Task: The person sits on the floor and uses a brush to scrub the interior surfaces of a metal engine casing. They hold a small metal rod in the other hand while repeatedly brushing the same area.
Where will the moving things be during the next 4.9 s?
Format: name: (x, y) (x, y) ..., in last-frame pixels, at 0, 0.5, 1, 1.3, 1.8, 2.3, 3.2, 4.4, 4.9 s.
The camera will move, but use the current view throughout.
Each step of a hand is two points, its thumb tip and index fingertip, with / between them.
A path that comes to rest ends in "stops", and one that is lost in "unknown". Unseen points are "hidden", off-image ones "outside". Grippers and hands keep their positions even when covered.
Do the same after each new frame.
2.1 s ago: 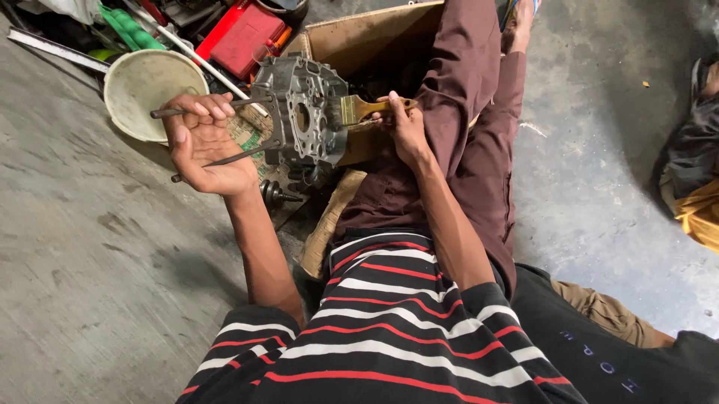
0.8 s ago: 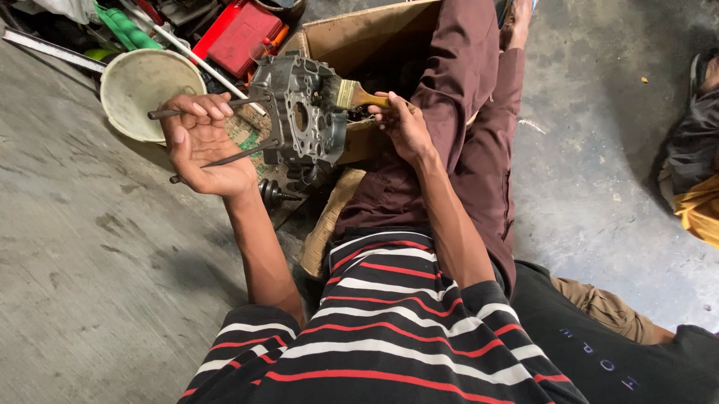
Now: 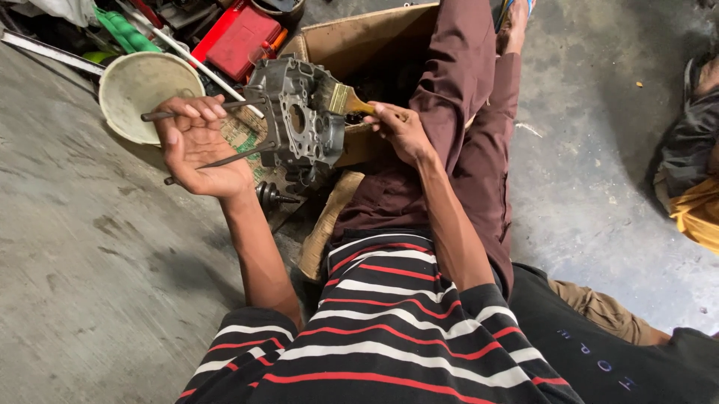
paintbrush with yellow-brown handle: (348, 102) (348, 108) (347, 101) (346, 108) (344, 116) (349, 103) (350, 126) (351, 143) (345, 109)
right hand: (375, 108)/(370, 102) (360, 128)/(362, 128) (359, 127)/(365, 124) (358, 130)/(364, 128) (358, 133)/(364, 132) (360, 125)/(365, 126) (363, 140)/(373, 142) (365, 150)/(372, 157) (359, 127)/(365, 129)

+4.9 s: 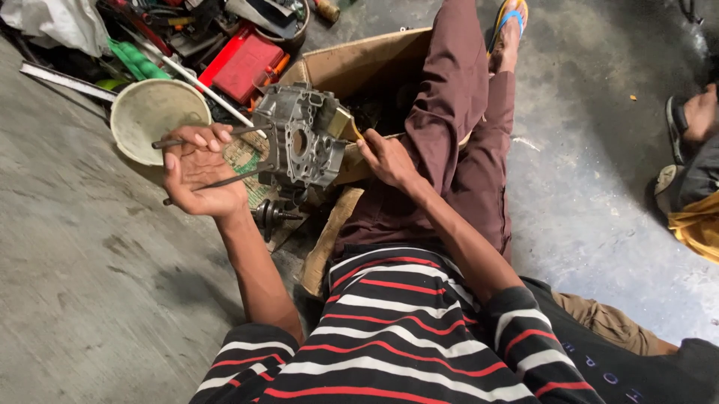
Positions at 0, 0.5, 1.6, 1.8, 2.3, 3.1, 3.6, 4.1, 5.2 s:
paintbrush with yellow-brown handle: (344, 127) (351, 148) (327, 146) (326, 146) (326, 146) (325, 144) (337, 149) (321, 140) (311, 136)
left hand: (169, 161)/(199, 149) (180, 160)/(217, 147) (167, 158)/(198, 151) (167, 157)/(197, 149) (166, 152)/(197, 141) (165, 156)/(197, 141) (155, 157)/(187, 140) (161, 159)/(191, 143) (144, 153)/(182, 141)
right hand: (357, 143)/(364, 145) (363, 163)/(370, 162) (350, 164)/(356, 158) (347, 160)/(355, 158) (346, 161)/(353, 160) (347, 154)/(337, 149) (358, 158)/(345, 144) (340, 143)/(328, 134) (332, 146)/(316, 130)

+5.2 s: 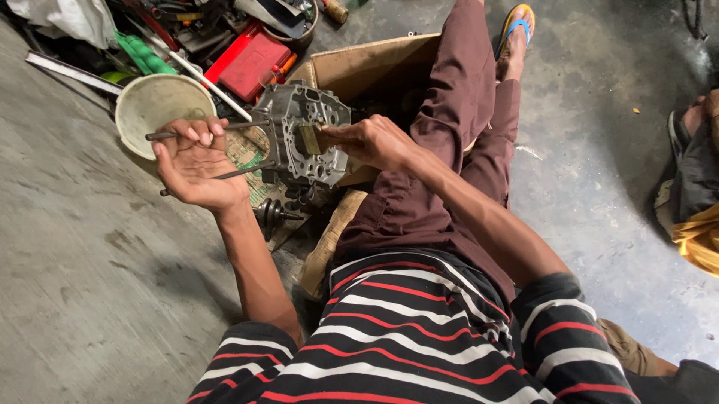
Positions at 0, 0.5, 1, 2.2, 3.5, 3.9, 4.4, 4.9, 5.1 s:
paintbrush with yellow-brown handle: (319, 138) (318, 140) (324, 141) (332, 153) (356, 156) (363, 118) (351, 135) (349, 133) (354, 137)
left hand: (154, 150)/(193, 139) (147, 151)/(191, 140) (152, 153)/(193, 139) (165, 154)/(194, 138) (146, 152)/(177, 136) (156, 153)/(185, 138) (165, 155)/(192, 138) stops
right hand: (340, 149)/(324, 132) (341, 152)/(324, 138) (352, 153)/(352, 148) (353, 180)/(356, 171) (382, 175)/(378, 161) (383, 131)/(387, 146) (364, 154)/(377, 147) (355, 138)/(376, 154) (360, 141)/(381, 155)

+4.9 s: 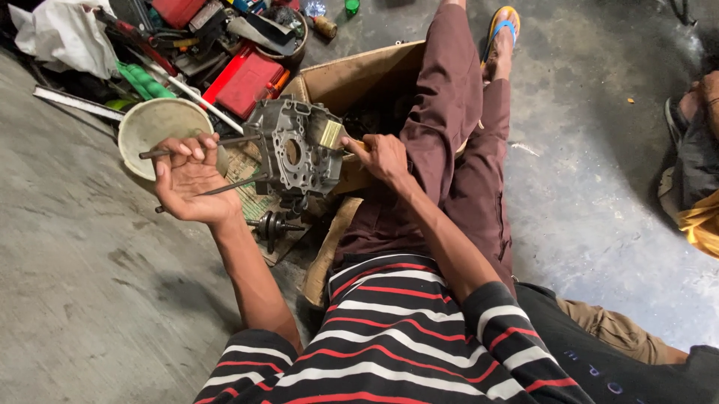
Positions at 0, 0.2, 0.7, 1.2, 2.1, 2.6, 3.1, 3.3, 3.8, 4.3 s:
left hand: (158, 170)/(183, 154) (158, 171)/(186, 154) (155, 170)/(181, 161) (153, 164)/(173, 162) (152, 163)/(171, 159) (163, 163)/(181, 155) (171, 162)/(192, 156) (168, 161)/(190, 153) (158, 161)/(179, 150) (165, 158)/(185, 149)
right hand: (344, 143)/(367, 157) (351, 145)/(373, 158) (345, 156)/(369, 163) (351, 145)/(361, 156) (360, 149)/(366, 141) (372, 118)/(365, 129) (369, 125)/(362, 132) stops

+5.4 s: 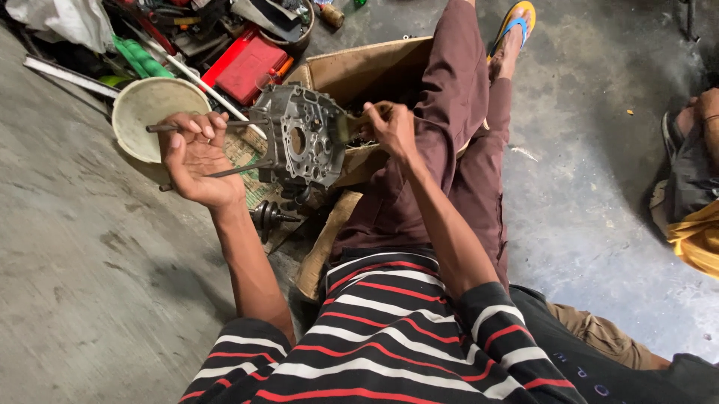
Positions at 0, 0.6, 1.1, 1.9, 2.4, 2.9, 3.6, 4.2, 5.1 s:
paintbrush with yellow-brown handle: (353, 126) (355, 119) (351, 124) (359, 139) (360, 139) (356, 133) (357, 143) (351, 133) (348, 136)
left hand: (173, 140)/(193, 132) (166, 142)/(188, 133) (171, 142)/(193, 132) (169, 145)/(193, 132) (161, 148)/(179, 141) (180, 149)/(198, 139) stops
right hand: (360, 107)/(360, 117) (367, 99)/(365, 110) (365, 106)/(361, 115) (385, 123)/(375, 135) (384, 124)/(377, 133) (378, 129)/(372, 130) (381, 129)/(375, 136) (380, 122)/(372, 126) (369, 122)/(362, 128)

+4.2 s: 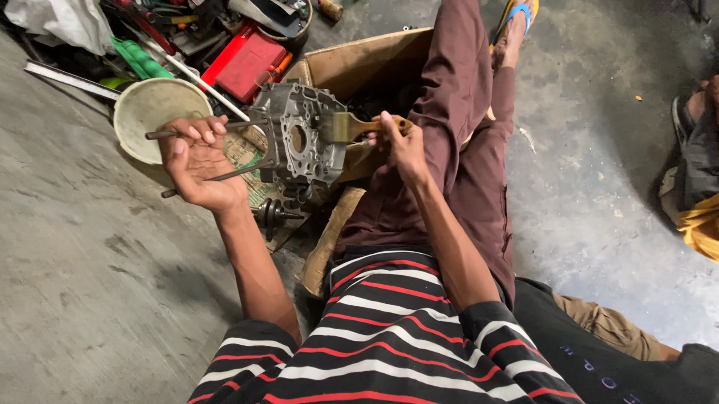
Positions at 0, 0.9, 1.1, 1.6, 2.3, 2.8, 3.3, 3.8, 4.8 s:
paintbrush with yellow-brown handle: (352, 127) (348, 130) (346, 133) (353, 133) (344, 149) (347, 143) (353, 151) (345, 155) (350, 150)
right hand: (381, 116)/(373, 120) (370, 115)/(363, 121) (377, 115)/(368, 122) (370, 119)/(366, 122) (361, 127)/(355, 137) (363, 125)/(360, 132) (364, 128)/(365, 138) (358, 131)/(355, 144) (359, 132)/(360, 138)

